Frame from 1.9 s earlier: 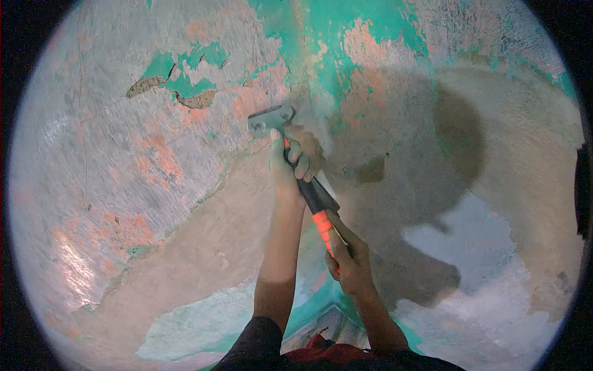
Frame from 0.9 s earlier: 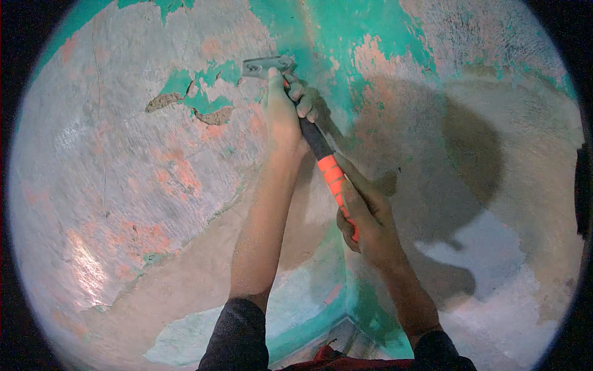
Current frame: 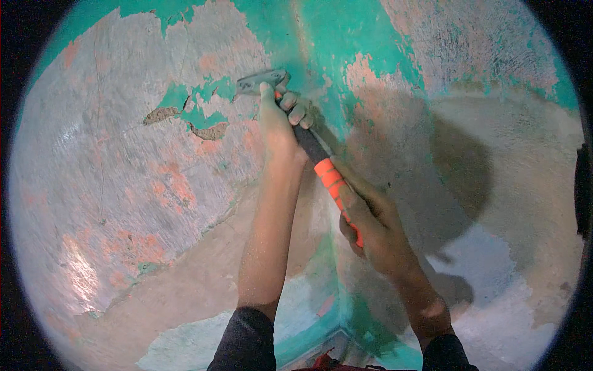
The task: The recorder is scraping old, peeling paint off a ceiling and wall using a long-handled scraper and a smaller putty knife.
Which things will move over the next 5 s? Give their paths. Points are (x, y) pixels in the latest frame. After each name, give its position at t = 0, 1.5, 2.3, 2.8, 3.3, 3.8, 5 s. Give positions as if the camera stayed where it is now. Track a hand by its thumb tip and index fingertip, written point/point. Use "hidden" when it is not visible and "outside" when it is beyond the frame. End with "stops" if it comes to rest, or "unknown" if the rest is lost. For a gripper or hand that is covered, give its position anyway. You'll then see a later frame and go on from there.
long scraper with orange grip: (309, 142) (316, 127) (314, 122) (315, 120) (309, 94) (319, 124) (314, 97)
small putty knife: (323, 146) (328, 129) (327, 122) (328, 121) hidden hidden hidden
left hand: (264, 82)/(281, 90) (271, 70)/(288, 80) (264, 68)/(283, 77) (266, 68)/(284, 75) (262, 49)/(277, 52) (272, 69)/(288, 77) (261, 50)/(279, 54)
right hand: (341, 192)/(333, 165) (353, 172)/(339, 155) (355, 164)/(339, 149) (356, 154)/(342, 139) (356, 130)/(337, 120) (358, 160)/(340, 151) (349, 144)/(335, 124)

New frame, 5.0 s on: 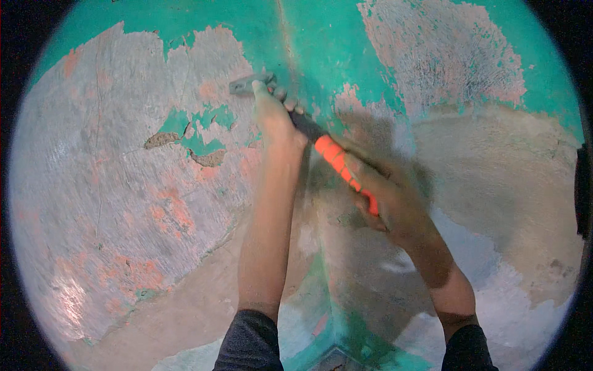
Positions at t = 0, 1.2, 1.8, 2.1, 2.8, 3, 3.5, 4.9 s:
long scraper with orange grip: (309, 128) (301, 130) (300, 126) (292, 110) (291, 102) (292, 113) (292, 114) (283, 102)
left hand: (257, 81)/(273, 85) (254, 80)/(272, 81) (255, 75)/(267, 78) (249, 69)/(263, 71) (246, 64)/(259, 66) (249, 66)/(261, 68) (248, 64)/(258, 68) (235, 58)/(252, 60)
right hand: (346, 170)/(330, 153) (345, 173)/(327, 150) (344, 153)/(325, 140) (336, 152)/(321, 136) (342, 134)/(324, 125) (337, 143)/(319, 130) (335, 142)/(314, 132) (329, 125)/(308, 117)

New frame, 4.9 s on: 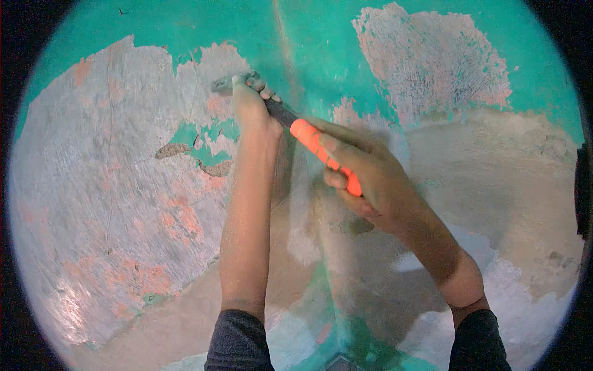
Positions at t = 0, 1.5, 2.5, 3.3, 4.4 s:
long scraper with orange grip: (283, 115) (300, 135) (293, 126) (292, 125) (286, 110)
left hand: (236, 73)/(251, 75) (254, 92)/(268, 94) (264, 83)/(267, 90) (251, 81)/(261, 84) (251, 76)/(261, 80)
right hand: (325, 135)/(306, 128) (346, 150)/(323, 143) (334, 150)/(312, 149) (335, 159)/(312, 156) (329, 140)/(310, 134)

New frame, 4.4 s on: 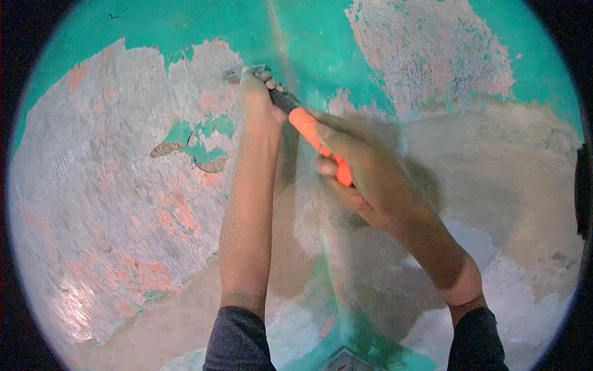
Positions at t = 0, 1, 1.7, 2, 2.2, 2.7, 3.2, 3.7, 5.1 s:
long scraper with orange grip: (284, 104) (284, 113) (292, 117) (300, 143) (292, 125) (321, 194) (368, 225) (344, 233) (352, 231)
small putty knife: hidden hidden hidden hidden hidden hidden (383, 240) (370, 234) (362, 95)
left hand: (252, 70)/(261, 74) (250, 73)/(257, 76) (254, 72)/(265, 76) (257, 88)/(272, 92) (255, 83)/(270, 87) (288, 142)/(312, 146) (344, 165)/(361, 177) (312, 175)/(340, 192) (345, 190)/(356, 204)
right hand: (325, 133)/(307, 127) (318, 142)/(303, 136) (323, 135)/(307, 133) (329, 168)/(311, 163) (326, 164)/(312, 157) (348, 255)/(351, 227) (388, 277)/(387, 254) (381, 260)/(391, 231) (383, 103)/(362, 81)

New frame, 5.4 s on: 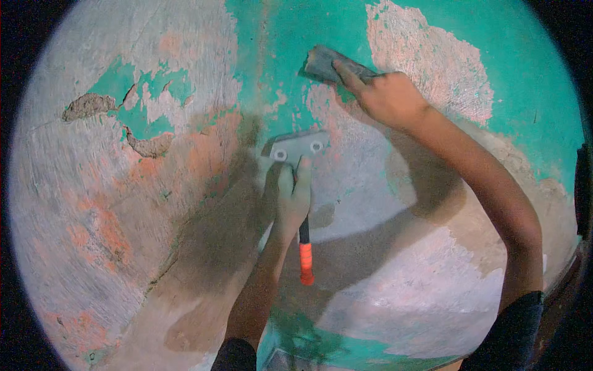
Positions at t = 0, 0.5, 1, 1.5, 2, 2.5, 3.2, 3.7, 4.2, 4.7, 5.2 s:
long scraper with orange grip: (303, 209) (312, 172) (296, 166) (108, 126) (90, 109) (97, 117) (103, 314) (76, 333) (79, 339) (79, 336) (85, 339)
small putty knife: (345, 70) (355, 33) (338, 45) (248, 33) (247, 8) (189, 40) (176, 159) (149, 154) (87, 172) (28, 129) (106, 239)
left hand: (310, 163)/(309, 175) (328, 127)/(314, 118) (315, 118)/(299, 106) (166, 35)/(140, 35) (155, 11)/(124, 24) (158, 9)/(130, 21) (84, 258)/(72, 275) unknown
right hand: (364, 86)/(347, 55) (362, 62)/(347, 30) (339, 72)/(336, 34) (237, 51)/(241, 30) (226, 30)/(236, 9) (197, 63)/(200, 38) (177, 191)/(180, 154) (140, 206)/(137, 157) (101, 204)/(87, 147) unknown

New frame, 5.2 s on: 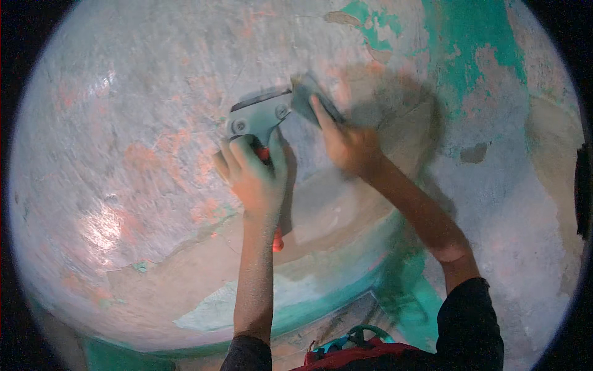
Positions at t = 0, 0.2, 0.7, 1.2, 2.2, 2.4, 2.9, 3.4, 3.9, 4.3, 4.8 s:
long scraper with orange grip: (267, 173) (271, 174) (284, 145) (285, 144) (285, 149) (289, 146) (291, 145) (286, 146) (287, 146) (289, 140) (314, 107)
small putty knife: (322, 109) (357, 97) (350, 15) outside outside outside outside outside (411, 2) (415, 24) (431, 38)
left hand: (276, 137)/(254, 143) (275, 137)/(255, 145) (293, 106)/(268, 110) (293, 108)/(270, 116) (288, 112)/(267, 119) (291, 111)/(269, 118) (295, 111)/(272, 117) (290, 112)/(267, 117) (292, 110)/(268, 122) (295, 103)/(272, 109) (326, 71)/(296, 73)
right hand: (343, 114)/(335, 80) (355, 121)/(354, 92) (357, 44)/(355, 8) (395, 15)/outside outside outside outside outside (414, 22)/(415, 0) (406, 44)/(414, 20) (418, 58)/(428, 36)

